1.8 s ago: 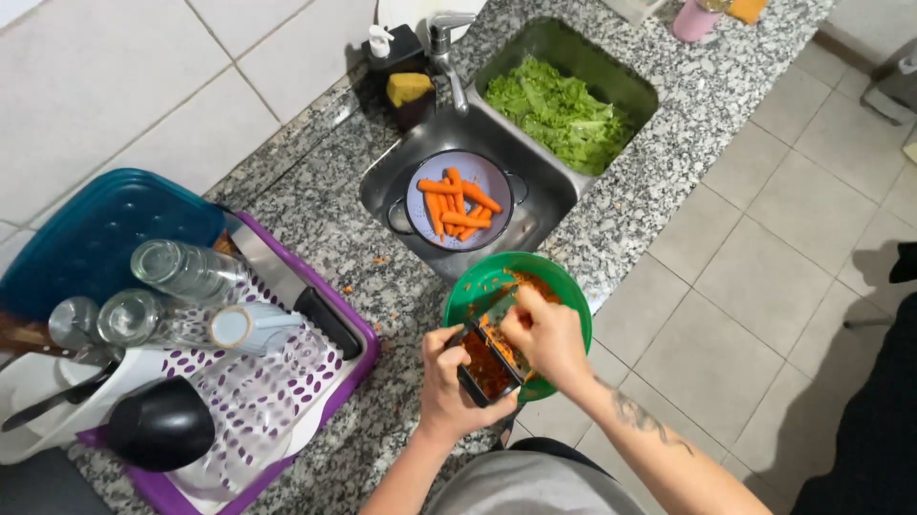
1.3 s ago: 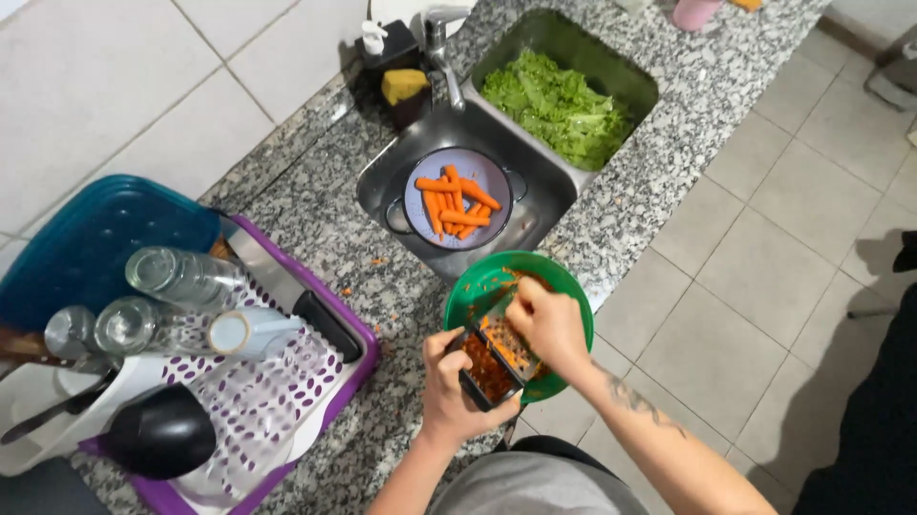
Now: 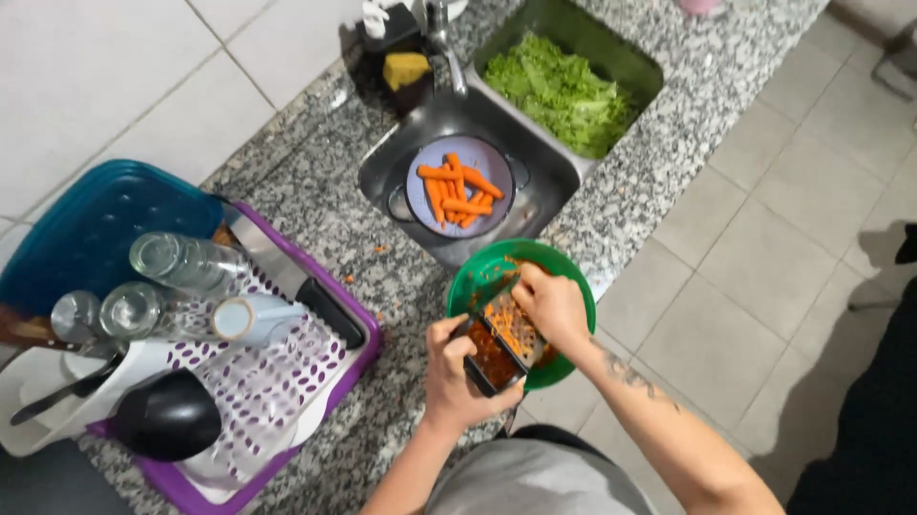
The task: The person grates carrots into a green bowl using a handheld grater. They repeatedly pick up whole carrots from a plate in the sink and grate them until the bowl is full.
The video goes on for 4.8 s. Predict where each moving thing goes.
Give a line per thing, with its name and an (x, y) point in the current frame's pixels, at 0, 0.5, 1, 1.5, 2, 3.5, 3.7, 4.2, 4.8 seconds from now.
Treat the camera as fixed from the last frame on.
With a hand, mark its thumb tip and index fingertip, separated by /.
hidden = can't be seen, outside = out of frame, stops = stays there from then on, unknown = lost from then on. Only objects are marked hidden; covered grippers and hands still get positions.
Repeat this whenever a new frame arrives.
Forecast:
box grater with black handle: (497, 340) (502, 343) (454, 329) (446, 335) (442, 333) (452, 330) stops
left hand: (520, 380)/(469, 350) (520, 381)/(472, 358) (479, 365)/(427, 348) (473, 366)/(421, 352) (473, 363)/(418, 340) (473, 362)/(421, 340) (475, 365)/(421, 340) (474, 366)/(421, 343) (475, 365)/(425, 349)
right hand: (523, 282)/(538, 295) (508, 287)/(521, 288) (464, 285)/(486, 286) (459, 297)/(479, 293) (464, 284)/(485, 290) (483, 306)/(470, 290) (483, 303)/(475, 291) stops

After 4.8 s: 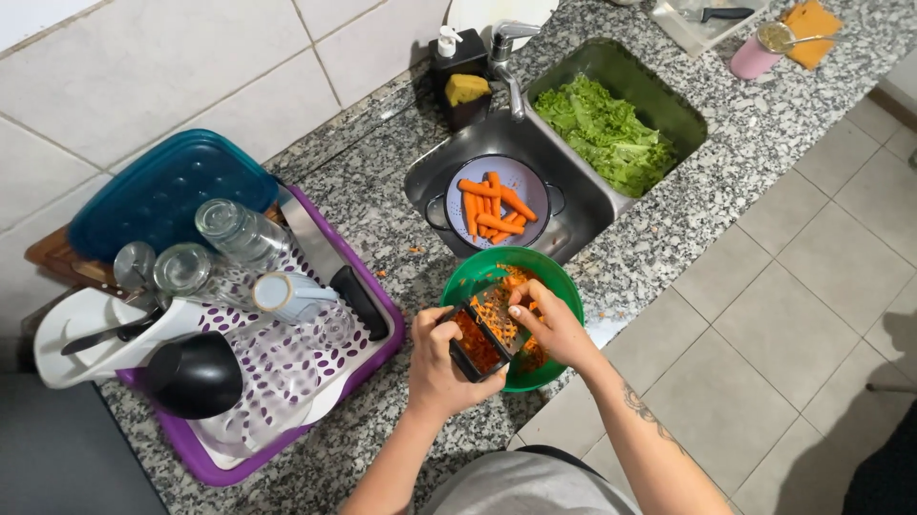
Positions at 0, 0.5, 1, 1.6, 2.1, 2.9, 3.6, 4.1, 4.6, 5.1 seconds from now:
short carrot piece: (516, 313) hidden hidden (523, 316) (511, 312) (497, 316) (495, 315) (508, 314) (516, 315) (514, 306)
right hand: (508, 310)/(512, 303) (531, 269)/(535, 275) (529, 271)/(517, 274) (517, 316)/(522, 309) (506, 315)/(512, 309) (490, 317)/(499, 316) (485, 317)/(494, 309) (505, 314)/(510, 307) (514, 315)/(522, 313) (514, 299)/(530, 324)

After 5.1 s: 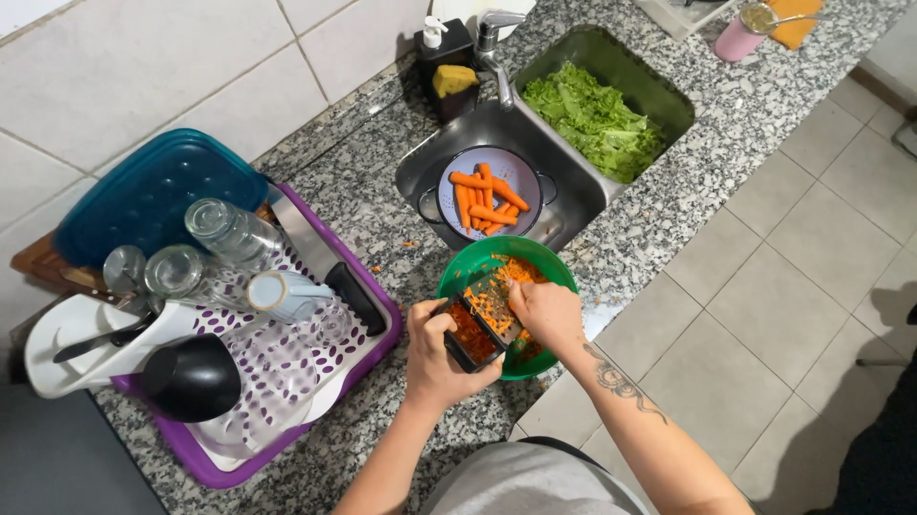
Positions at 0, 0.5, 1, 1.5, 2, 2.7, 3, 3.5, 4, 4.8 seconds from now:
box grater with black handle: (479, 320) (478, 322) (479, 323) (478, 321) (477, 321) (475, 321) (479, 323) (477, 324) (483, 319) (494, 278)
short carrot piece: (510, 293) hidden hidden hidden hidden hidden hidden (503, 299) (554, 280) hidden
left hand: (496, 359)/(449, 334) (495, 357)/(448, 336) (498, 359)/(450, 328) (499, 360)/(452, 336) (499, 358)/(452, 335) (498, 357)/(449, 335) (496, 360)/(449, 338) (496, 361)/(449, 337) (496, 360)/(450, 336) (477, 295)/(468, 311)
right hand: (509, 286)/(526, 311) (492, 291)/(512, 310) (501, 276)/(528, 306) (500, 282)/(519, 300) (496, 281)/(517, 300) (491, 284)/(514, 304) (483, 293)/(509, 312) (502, 302)/(501, 304) (533, 290)/(538, 277) (491, 213)/(479, 183)

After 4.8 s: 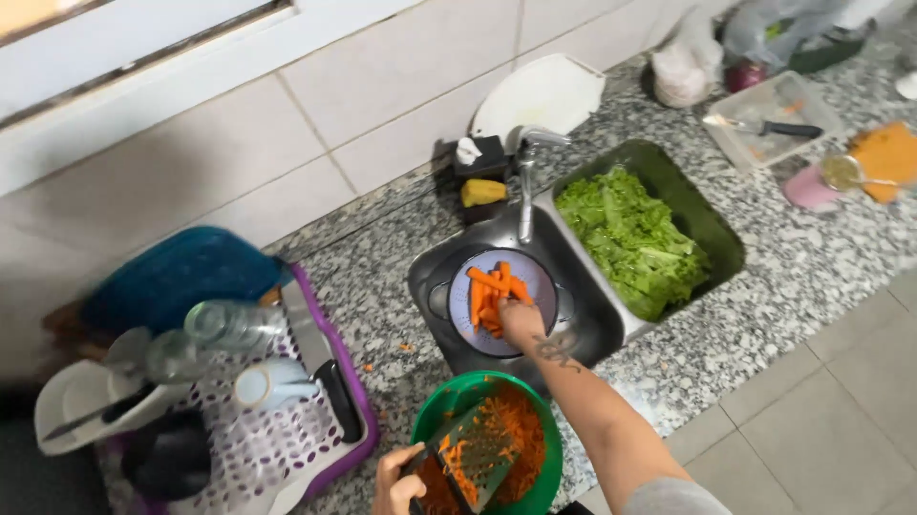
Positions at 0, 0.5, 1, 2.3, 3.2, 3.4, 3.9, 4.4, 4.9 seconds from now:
box grater with black handle: (461, 461) (466, 493) outside (446, 509) (446, 514) (445, 508) outside stops
peeled carrot: (499, 318) (535, 350) (499, 499) (486, 457) (490, 459) (485, 463) (474, 481) (498, 460) (479, 475)
left hand: (436, 482)/(426, 489) outside/(425, 500) outside outside outside outside stops
right hand: (507, 325)/(502, 291) (539, 363)/(535, 341) (495, 490)/(512, 498) (484, 447)/(504, 478) (484, 461)/(500, 472) (484, 462)/(501, 472) (481, 475)/(491, 497) (500, 451)/(509, 457) (472, 470)/(487, 474)

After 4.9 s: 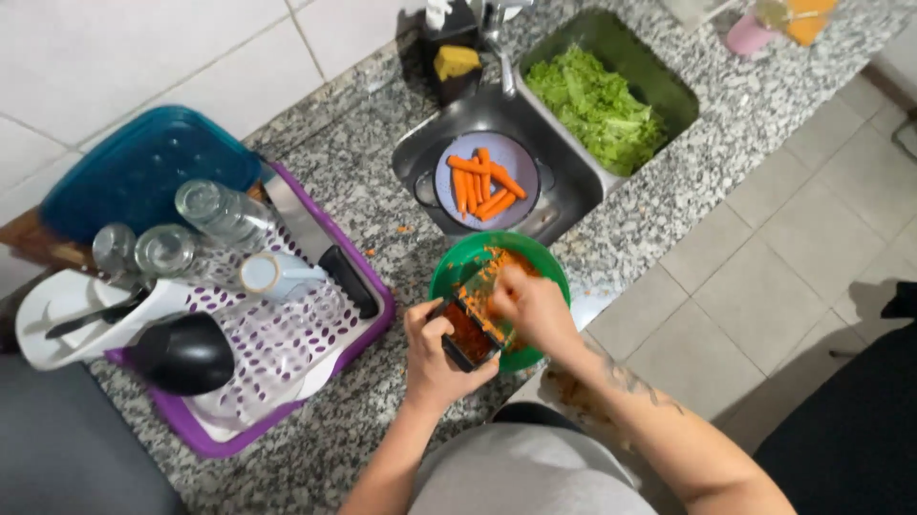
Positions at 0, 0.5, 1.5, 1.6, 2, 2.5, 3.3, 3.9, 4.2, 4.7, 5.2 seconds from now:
peeled carrot: (497, 303) (491, 312) (505, 282) (496, 296) (503, 285) (495, 304) (494, 293) hidden hidden hidden hidden
right hand: (492, 295)/(505, 298) (494, 301)/(515, 312) (504, 285)/(515, 285) (493, 294)/(504, 296) (506, 286)/(522, 293) (495, 291)/(516, 306) (496, 281)/(494, 275) (494, 290)/(494, 289) (491, 288)/(492, 286) (486, 287)/(486, 285) (484, 279)/(483, 278)

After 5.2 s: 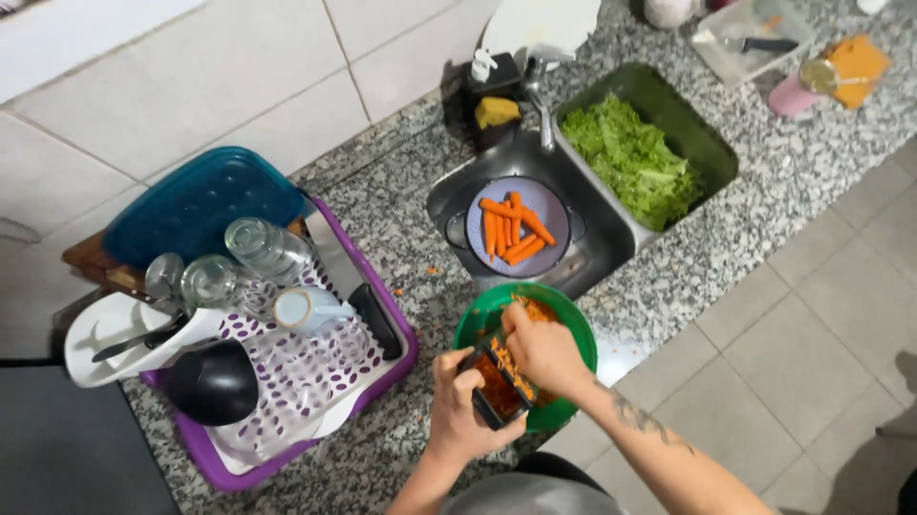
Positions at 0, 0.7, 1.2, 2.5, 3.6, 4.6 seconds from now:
peeled carrot: hidden (533, 341) (544, 375) (532, 355) (523, 357) (532, 342)
right hand: (512, 332)/(511, 331) (531, 335)/(538, 338) (530, 373)/(537, 360) (521, 361)/(525, 354) (520, 359)/(524, 362) (528, 344)/(529, 345)

